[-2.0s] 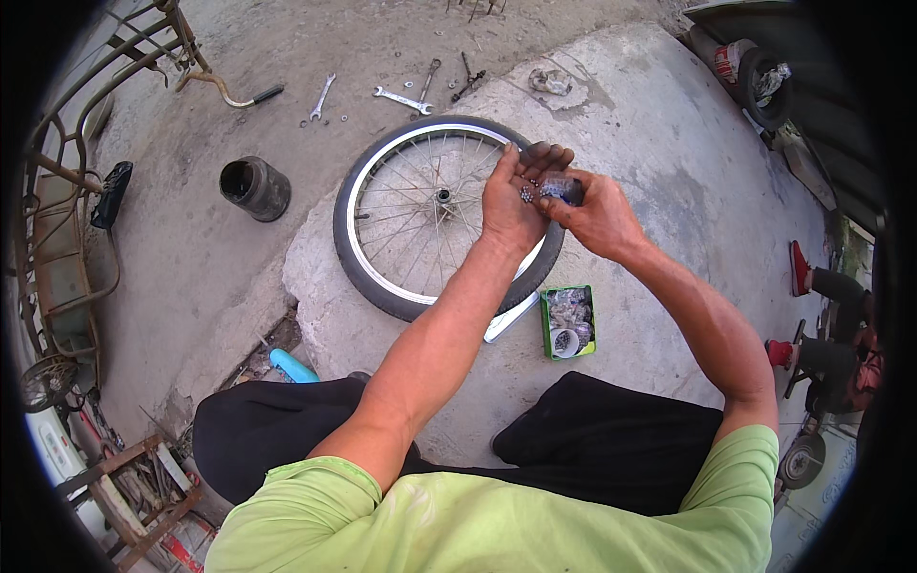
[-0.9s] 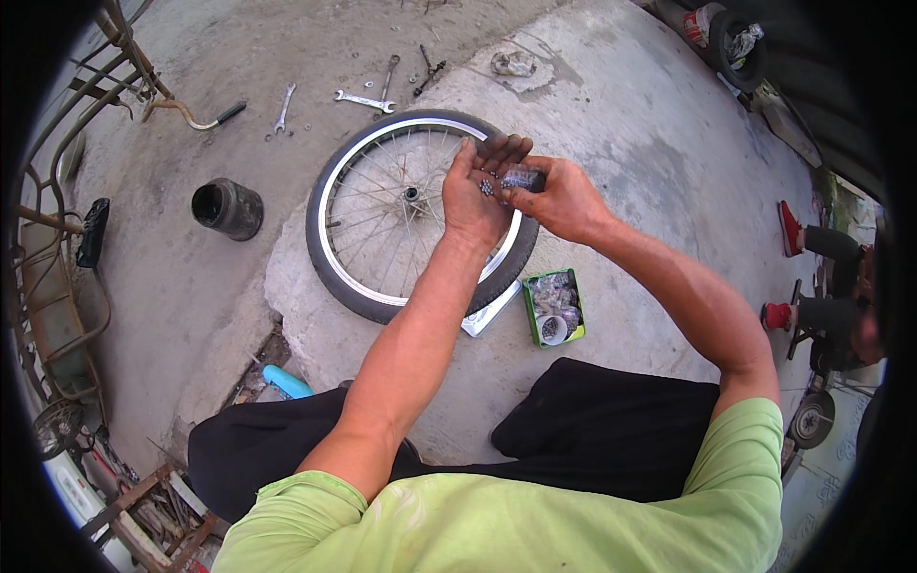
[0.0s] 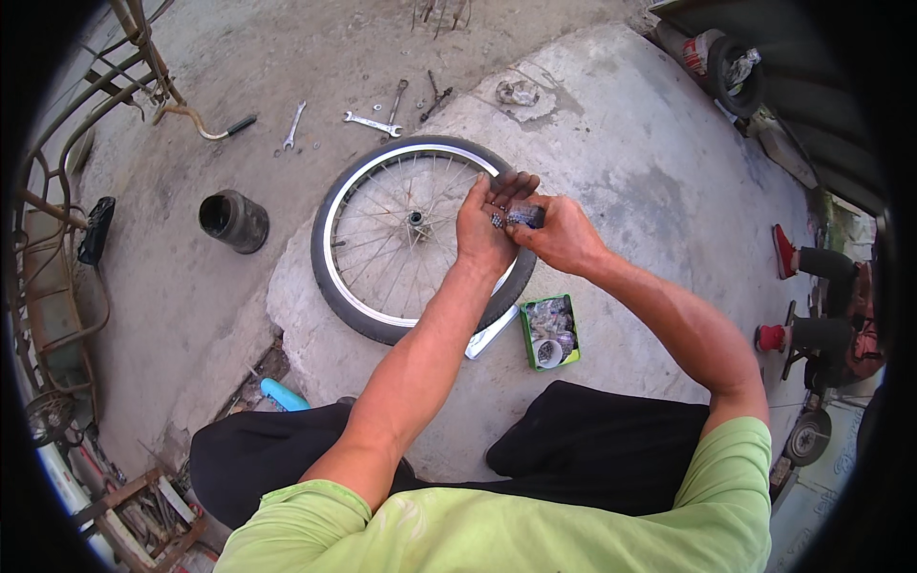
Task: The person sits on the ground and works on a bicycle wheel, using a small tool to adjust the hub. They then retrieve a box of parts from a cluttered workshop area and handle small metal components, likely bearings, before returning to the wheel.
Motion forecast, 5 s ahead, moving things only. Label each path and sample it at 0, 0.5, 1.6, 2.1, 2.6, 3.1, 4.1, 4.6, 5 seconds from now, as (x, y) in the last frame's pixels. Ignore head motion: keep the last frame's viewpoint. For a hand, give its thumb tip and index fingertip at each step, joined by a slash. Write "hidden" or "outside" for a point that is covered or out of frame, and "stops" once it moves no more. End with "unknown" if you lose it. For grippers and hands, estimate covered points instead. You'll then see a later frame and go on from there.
small clear plastic packet of bearings: (526, 216) (527, 218) (528, 220) (529, 221) (530, 219) (530, 217) (559, 265) (571, 312) (571, 323)
right hand: (518, 231)/(521, 223) (517, 233)/(521, 222) (519, 235)/(518, 224) (520, 236)/(518, 225) (516, 232)/(520, 221) (511, 230)/(513, 211) (560, 264)/(560, 255) (572, 316)/(577, 303) (574, 318)/(588, 307)

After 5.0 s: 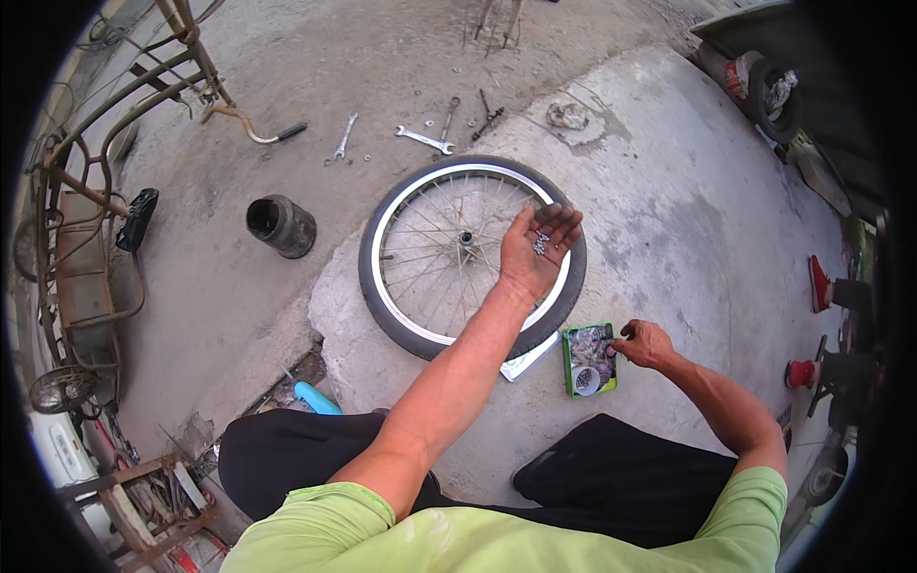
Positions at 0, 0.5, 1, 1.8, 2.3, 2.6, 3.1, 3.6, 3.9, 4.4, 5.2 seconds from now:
handful of steel ball bearings: (540, 244) (521, 220) hidden hidden (543, 255) (533, 256) (546, 234) hidden hidden hidden hidden
left hand: (525, 205)/(552, 211) (496, 176)/(529, 191) (569, 192)/(580, 200) (570, 181)/(588, 177) unknown
right hand: (613, 345)/(627, 334) (557, 173)/(535, 195) (567, 188)/(533, 178) (557, 203)/(535, 186) (560, 207)/(543, 202) (551, 210)/(532, 205) (567, 193)/(547, 181) (555, 199)/(555, 220) (557, 206)/(559, 225) (579, 207)/(577, 224) (580, 199)/(580, 219)

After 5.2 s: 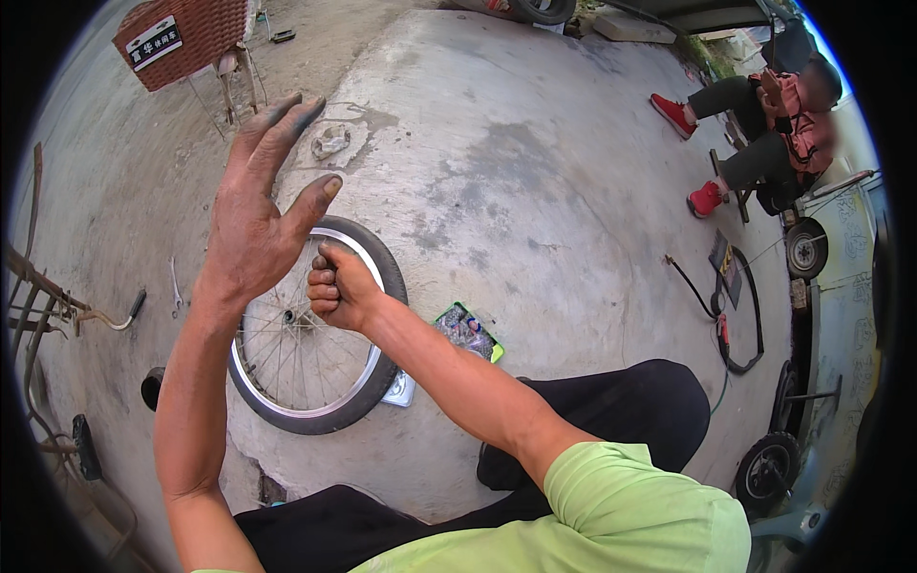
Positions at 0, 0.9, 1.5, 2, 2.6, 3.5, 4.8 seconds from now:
handful of steel ball bearings: hidden hidden (303, 308) (329, 297) (314, 300) (295, 331) (295, 328)
left hand: (337, 181)/(316, 97) (293, 226)/(261, 141) (274, 198)/(241, 152) (322, 150)/(276, 119) (291, 290)/(296, 260) (276, 341)/(279, 321) (279, 339)/(278, 321)
right hand: (322, 242)/(327, 263) (295, 265)/(297, 284) (288, 277)/(291, 295) (314, 267)/(317, 285) (307, 260)/(291, 272) (276, 293)/(254, 296) (281, 298)/(263, 301)

